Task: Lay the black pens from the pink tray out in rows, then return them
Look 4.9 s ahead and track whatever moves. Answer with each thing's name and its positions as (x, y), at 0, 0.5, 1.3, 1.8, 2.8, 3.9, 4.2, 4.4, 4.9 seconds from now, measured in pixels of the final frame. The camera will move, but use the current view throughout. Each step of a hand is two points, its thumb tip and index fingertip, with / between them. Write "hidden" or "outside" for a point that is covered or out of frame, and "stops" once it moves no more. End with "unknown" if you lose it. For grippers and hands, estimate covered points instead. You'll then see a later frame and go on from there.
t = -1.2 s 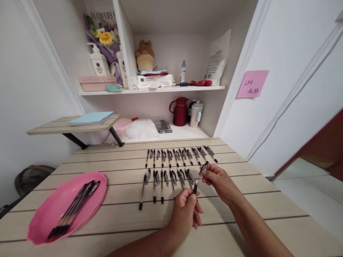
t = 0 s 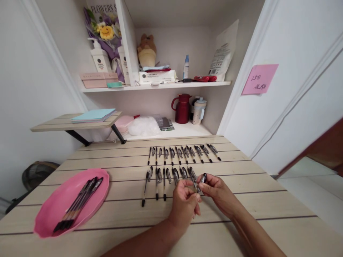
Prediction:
black pen: (197, 190) (166, 159) (84, 191) hidden hidden hidden hidden hidden hidden
black pen: (192, 178) (192, 178) (192, 178) (193, 181) (183, 195) (198, 192) stops
clear and black pen cap: (202, 181) (170, 150) hidden hidden hidden hidden hidden hidden hidden
left hand: (199, 195)/(193, 186) (166, 164)/(166, 161) (89, 183)/(86, 180) (178, 193)/(180, 185) (188, 182)/(185, 186) (196, 193)/(197, 196) stops
right hand: (200, 185)/(198, 183) (210, 171)/(208, 175) (202, 179)/(206, 187) (196, 188)/(200, 196) (203, 185)/(201, 174) (204, 175)/(204, 178) (204, 176)/(204, 181) (205, 176)/(200, 174) (205, 178)/(199, 176)

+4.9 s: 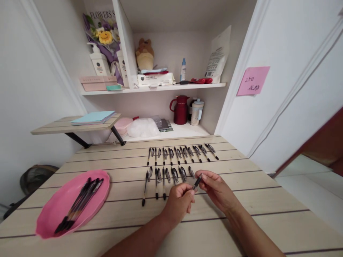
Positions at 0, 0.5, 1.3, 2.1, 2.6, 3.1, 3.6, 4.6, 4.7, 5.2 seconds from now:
black pen: (193, 188) (194, 188) (193, 187) (186, 181) (186, 179) (186, 180) (183, 181) (82, 179) (80, 183) (77, 198)
black pen: (181, 176) (181, 176) (181, 176) (181, 176) (181, 176) (181, 176) (181, 176) (181, 176) (181, 176) (182, 190)
clear and black pen cap: (191, 172) (191, 172) (191, 172) (191, 172) (198, 158) (192, 166) (188, 168) (89, 171) (86, 175) hidden
left hand: (195, 192)/(197, 195) (194, 192)/(196, 194) (193, 193)/(195, 194) (187, 186)/(189, 188) (186, 185)/(188, 187) (186, 186)/(188, 187) (184, 186)/(187, 184) (83, 184)/(83, 177) (79, 189)/(78, 181) (145, 186)/(148, 180)
right hand: (203, 176)/(197, 174) (203, 176)/(198, 174) (200, 178)/(200, 178) (197, 169)/(195, 170) (195, 162)/(194, 162) (192, 166)/(189, 165) (187, 171)/(185, 170) (199, 181)/(201, 187) (198, 182)/(200, 187) (185, 190)/(191, 195)

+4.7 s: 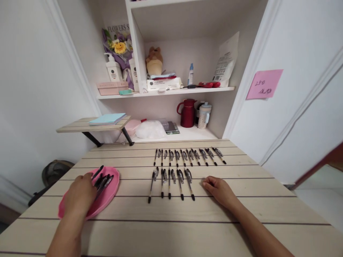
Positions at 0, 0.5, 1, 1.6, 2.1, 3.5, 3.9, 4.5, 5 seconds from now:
black pen: (94, 176) (92, 189) (92, 189) (92, 189) hidden hidden hidden hidden hidden
black pen: (190, 186) (187, 185) (176, 183) (172, 179) (182, 183) (184, 180) stops
left hand: (94, 181)/(92, 175) (152, 183)/(155, 178) (184, 178)/(185, 181) (181, 181)/(181, 184) (188, 188)/(190, 190) stops
right hand: (204, 184)/(206, 189) (190, 191)/(196, 196) (187, 193)/(189, 199) (195, 183)/(193, 174) (199, 166)/(199, 165) (196, 173)/(194, 174) stops

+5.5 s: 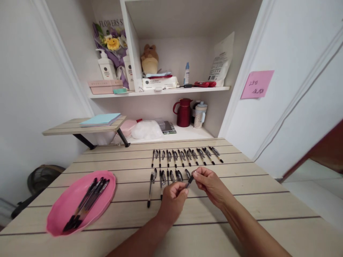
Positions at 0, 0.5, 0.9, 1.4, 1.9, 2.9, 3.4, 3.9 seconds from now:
black pen: (186, 186) (180, 179) (181, 180) (179, 179) (183, 180) (182, 182) (121, 160) (96, 189)
clear and black pen cap: (188, 174) (189, 173) (189, 172) (190, 171) (194, 159) (188, 172) (127, 151) hidden
left hand: (187, 190)/(189, 190) (182, 184)/(184, 184) (182, 184)/(185, 185) (181, 183)/(183, 183) (184, 185)/(186, 185) (184, 188)/(186, 190) (119, 169)/(119, 163) (113, 180)/(112, 181)
right hand: (195, 172)/(197, 176) (187, 163)/(182, 168) (185, 167)/(183, 167) (189, 173)/(190, 174) (193, 159)/(195, 160) (186, 176)/(184, 175) (193, 170)/(194, 173) (183, 192)/(181, 190)

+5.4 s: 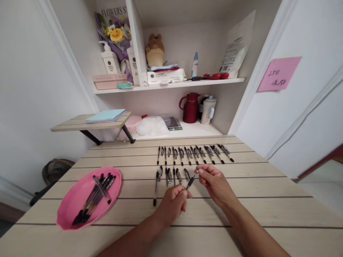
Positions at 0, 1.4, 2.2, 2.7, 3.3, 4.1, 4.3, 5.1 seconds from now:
black pen: (187, 188) (188, 188) (187, 188) (180, 181) (185, 187) (184, 185) (184, 184) (186, 191)
clear and black pen cap: (187, 174) (187, 174) (187, 174) (188, 173) (200, 165) (189, 175) (190, 175) (191, 182)
left hand: (187, 192)/(190, 200) (188, 193)/(192, 200) (188, 192)/(191, 198) (181, 185)/(184, 190) (186, 190)/(189, 196) (185, 190)/(189, 196) (185, 191)/(189, 196) (186, 190)/(193, 194)
right hand: (199, 170)/(198, 168) (196, 178)/(195, 177) (195, 176)/(193, 175) (189, 175)/(188, 168) (200, 166)/(202, 166) (188, 178)/(187, 177) (188, 179)/(186, 178) (196, 175)/(193, 174)

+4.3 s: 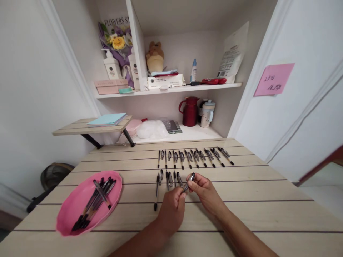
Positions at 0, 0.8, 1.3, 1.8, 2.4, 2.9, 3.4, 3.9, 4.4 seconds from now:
black pen: (185, 188) (188, 195) (186, 194) (123, 167) (96, 194) (96, 193) hidden hidden hidden
black pen: (175, 180) (175, 180) (175, 180) (175, 180) (175, 180) (175, 180) (177, 192) (177, 186) (156, 182)
clear and black pen cap: (191, 179) (192, 186) (190, 186) (130, 159) hidden hidden hidden hidden hidden
left hand: (186, 195)/(190, 201) (188, 194)/(195, 199) (188, 197)/(193, 202) (124, 173)/(125, 166) (103, 189)/(97, 194) (100, 192)/(98, 187) (168, 195)/(173, 195) (175, 181)/(175, 182) (166, 179)/(163, 183)
right hand: (189, 183)/(187, 181) (197, 179)/(194, 178) (195, 179)/(192, 178) (203, 170)/(196, 170) (195, 175)/(191, 176) (186, 187)/(182, 186) (178, 198)/(181, 201) (177, 197)/(179, 202) (184, 186)/(188, 172)

